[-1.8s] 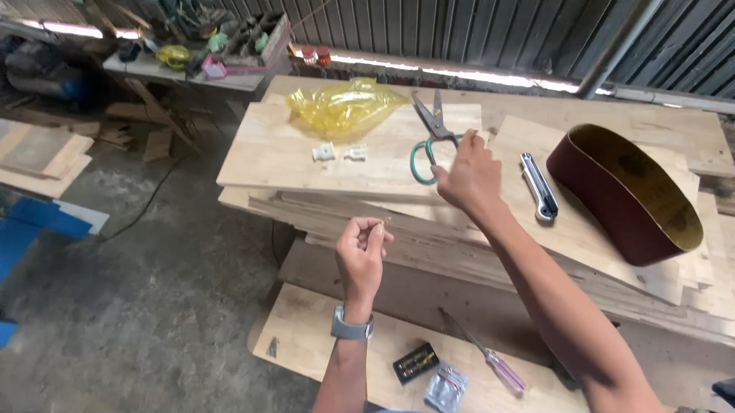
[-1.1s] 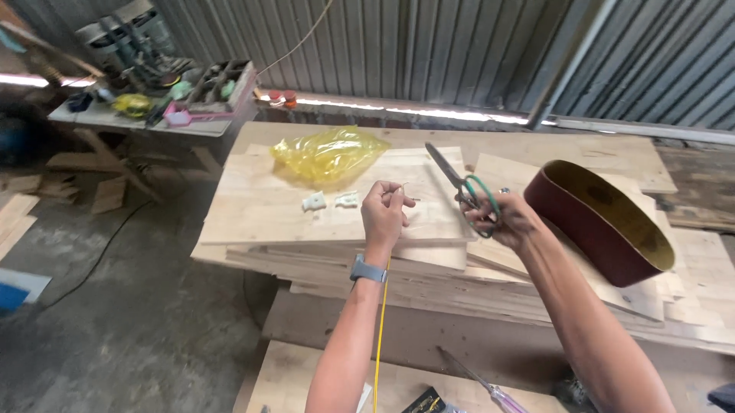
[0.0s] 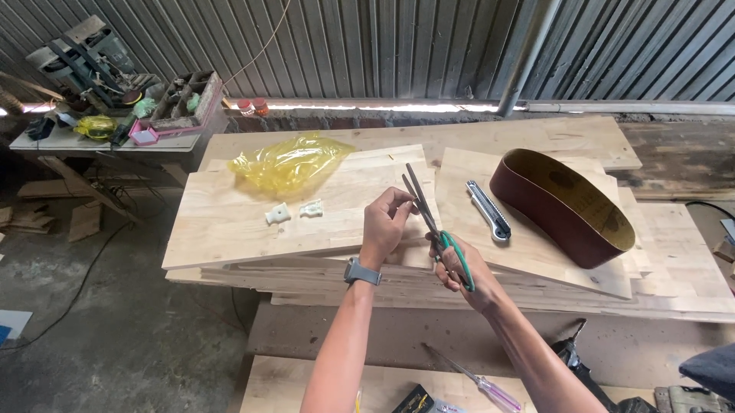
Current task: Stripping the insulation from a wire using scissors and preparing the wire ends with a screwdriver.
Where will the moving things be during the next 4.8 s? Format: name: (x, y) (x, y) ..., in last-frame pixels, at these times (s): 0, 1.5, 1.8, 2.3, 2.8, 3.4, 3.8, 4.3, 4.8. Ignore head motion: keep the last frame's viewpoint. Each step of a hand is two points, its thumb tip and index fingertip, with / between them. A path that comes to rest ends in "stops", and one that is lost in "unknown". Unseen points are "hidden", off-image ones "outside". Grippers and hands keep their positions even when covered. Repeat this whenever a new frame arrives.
green-handled scissors: (433, 227) (432, 227) (431, 229) (434, 227) (432, 228) (427, 228) (442, 205) (411, 193) (406, 194)
yellow wire: (411, 203) (413, 205) (412, 206) (416, 206) (413, 207) (407, 205) (359, 398) (366, 304) (371, 300)
left hand: (408, 203)/(415, 199) (408, 204)/(417, 199) (408, 204)/(418, 199) (414, 206)/(421, 202) (412, 209)/(420, 207) (406, 207)/(413, 203) (398, 200)/(403, 196) (385, 196)/(390, 197) (370, 194)/(373, 196)
right hand: (444, 239)/(429, 247) (426, 247)/(423, 242) (429, 267)/(423, 248) (438, 234)/(424, 235) (432, 242)/(426, 239) (423, 233)/(425, 254) (422, 219)/(446, 211) (398, 215)/(425, 195) (396, 216)/(426, 193)

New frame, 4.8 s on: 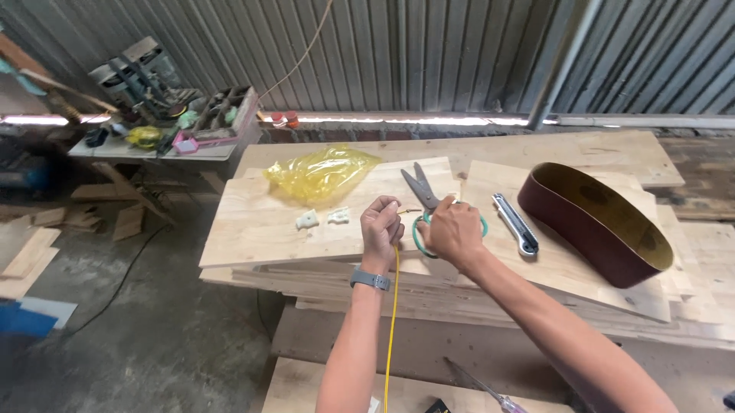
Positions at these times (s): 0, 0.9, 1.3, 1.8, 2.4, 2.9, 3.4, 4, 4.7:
green-handled scissors: (432, 204) (438, 203) (438, 203) (438, 203) (444, 210) (475, 267) (463, 272) (415, 255) (407, 245)
yellow wire: (394, 307) (375, 314) (374, 311) (373, 314) (374, 315) (375, 307) (375, 307) (375, 315) (374, 316)
left hand: (396, 204)/(399, 205) (375, 203)/(380, 201) (368, 201)/(369, 200) (372, 205)/(372, 201) (369, 201)/(368, 199) (376, 202)/(376, 204) (377, 205)/(379, 203) (391, 213)/(392, 210) (395, 220)/(396, 218)
right hand: (421, 226)/(452, 205) (420, 228)/(412, 223) (402, 226)/(397, 223) (449, 245)/(452, 206) (457, 251)/(457, 210) (501, 264)/(432, 268) (459, 274)/(456, 290) (416, 248)/(403, 264) (408, 243)/(398, 239)

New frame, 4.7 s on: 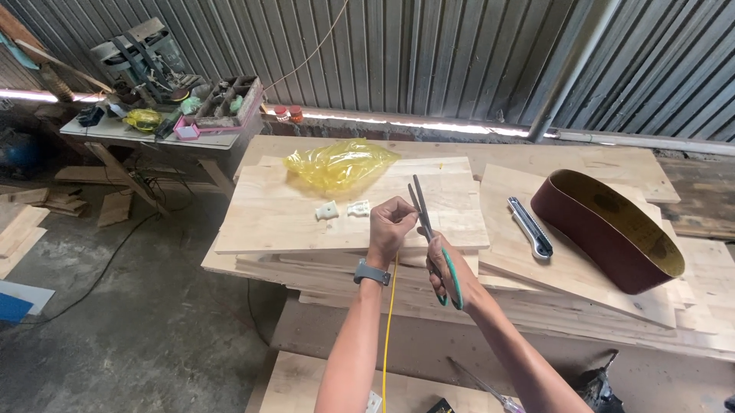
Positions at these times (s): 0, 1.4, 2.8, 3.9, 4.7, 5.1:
green-handled scissors: (432, 239) (429, 240) (451, 203) (444, 201) stops
left hand: (417, 215)/(418, 213) (411, 214)/(413, 212) (402, 201)/(407, 200) (409, 204)/(410, 205) stops
right hand: (435, 237)/(419, 233) (434, 235)/(416, 239) (445, 221)/(463, 200) (420, 207)/(419, 211) (422, 207)/(425, 208) (422, 208)/(419, 191)

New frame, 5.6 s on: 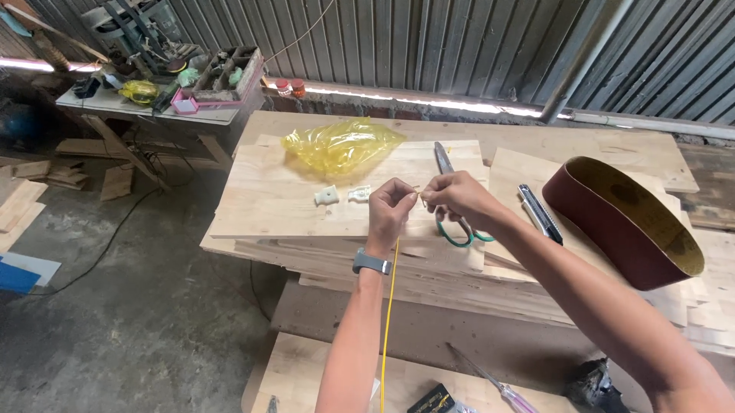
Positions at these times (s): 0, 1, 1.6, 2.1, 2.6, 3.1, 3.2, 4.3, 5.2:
yellow wire: (390, 301) (412, 196) (419, 242) (447, 375) (471, 392) (477, 393) (475, 392) (464, 406) (432, 385)
left hand: (416, 194)/(417, 194) (423, 201)/(425, 196) (422, 240)/(423, 239) (436, 301)/(433, 280) (453, 322)/(458, 324) (461, 326)/(459, 331) (458, 326)/(456, 330) (430, 326)/(433, 330) (403, 279)/(407, 263)
right hand: (426, 197)/(426, 199) (424, 198)/(424, 196) (412, 256)/(406, 246) (431, 294)/(428, 308) (444, 325)/(439, 334) (464, 331)/(459, 345) (462, 331)/(455, 344) (436, 331)/(432, 339) (431, 343)/(427, 352)

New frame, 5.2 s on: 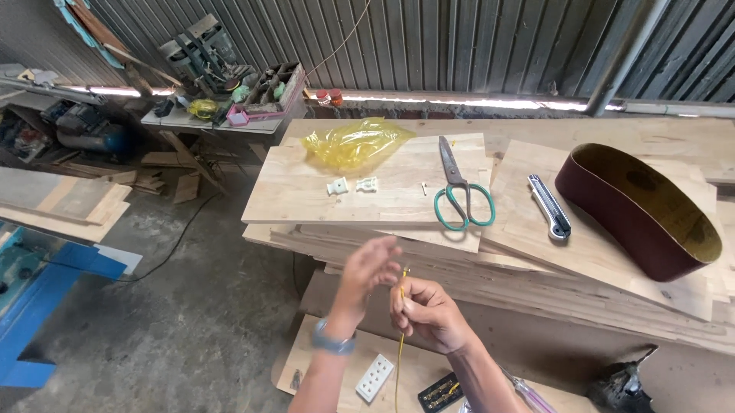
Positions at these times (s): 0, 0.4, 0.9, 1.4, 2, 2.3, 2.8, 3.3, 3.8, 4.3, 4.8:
yellow wire: (402, 340) (438, 335) (451, 329) (436, 341) (425, 334) (420, 338) (429, 355) (434, 353) (417, 345) stops
small brass plug pin: (424, 189) (425, 185) (414, 211) (398, 249) (401, 261) (409, 267) (408, 274) (408, 273) (383, 259) (385, 260) (391, 266)
left hand: (390, 253)/(399, 242) (433, 186)/(414, 182) (413, 193)/(412, 190) (394, 238)/(400, 246) (400, 248)/(404, 252) (397, 255)/(404, 251) (402, 261)/(413, 263) (405, 264)/(414, 273) (376, 248)/(374, 255) (377, 248)/(380, 255) (386, 248)/(389, 257)
right hand: (402, 303)/(402, 313) (437, 283)/(441, 285) (452, 269)/(452, 268) (422, 273)/(420, 272) (415, 276)/(421, 275) (410, 274)/(414, 265) (405, 279)/(413, 278) (406, 275)/(410, 273) (401, 281)/(395, 283) stops

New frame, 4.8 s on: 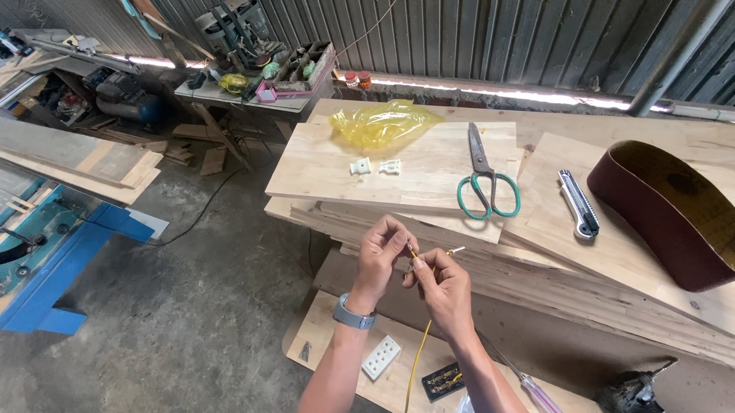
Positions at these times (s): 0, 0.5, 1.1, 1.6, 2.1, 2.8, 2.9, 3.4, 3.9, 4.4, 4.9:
yellow wire: (428, 325) (432, 323) (438, 323) (436, 312) (437, 314) (435, 313) (435, 313) (437, 313) (424, 311) (428, 309) (420, 310)
small brass plug pin: (409, 245) (419, 249) (420, 249) (414, 247) (414, 249) (413, 248) (412, 250) (415, 251) (411, 257) (412, 256) (390, 237)
left hand: (405, 228)/(407, 237) (416, 235)/(417, 247) (415, 235)/(416, 249) (408, 237)/(413, 249) (409, 239)/(412, 253) (411, 236)/(414, 248) (408, 235)/(413, 248) (409, 235)/(410, 253) (407, 238)/(410, 253) (408, 236)/(409, 252) (384, 230)/(391, 236)
right hand: (417, 259)/(410, 264) (428, 259)/(420, 276) (434, 260)/(427, 279) (422, 242)/(417, 248) (415, 243)/(415, 255) (417, 246)/(416, 252) (416, 248)/(415, 253) (416, 248)/(416, 255) (413, 250)/(411, 259) (411, 249)/(415, 258) (433, 247)/(417, 239)

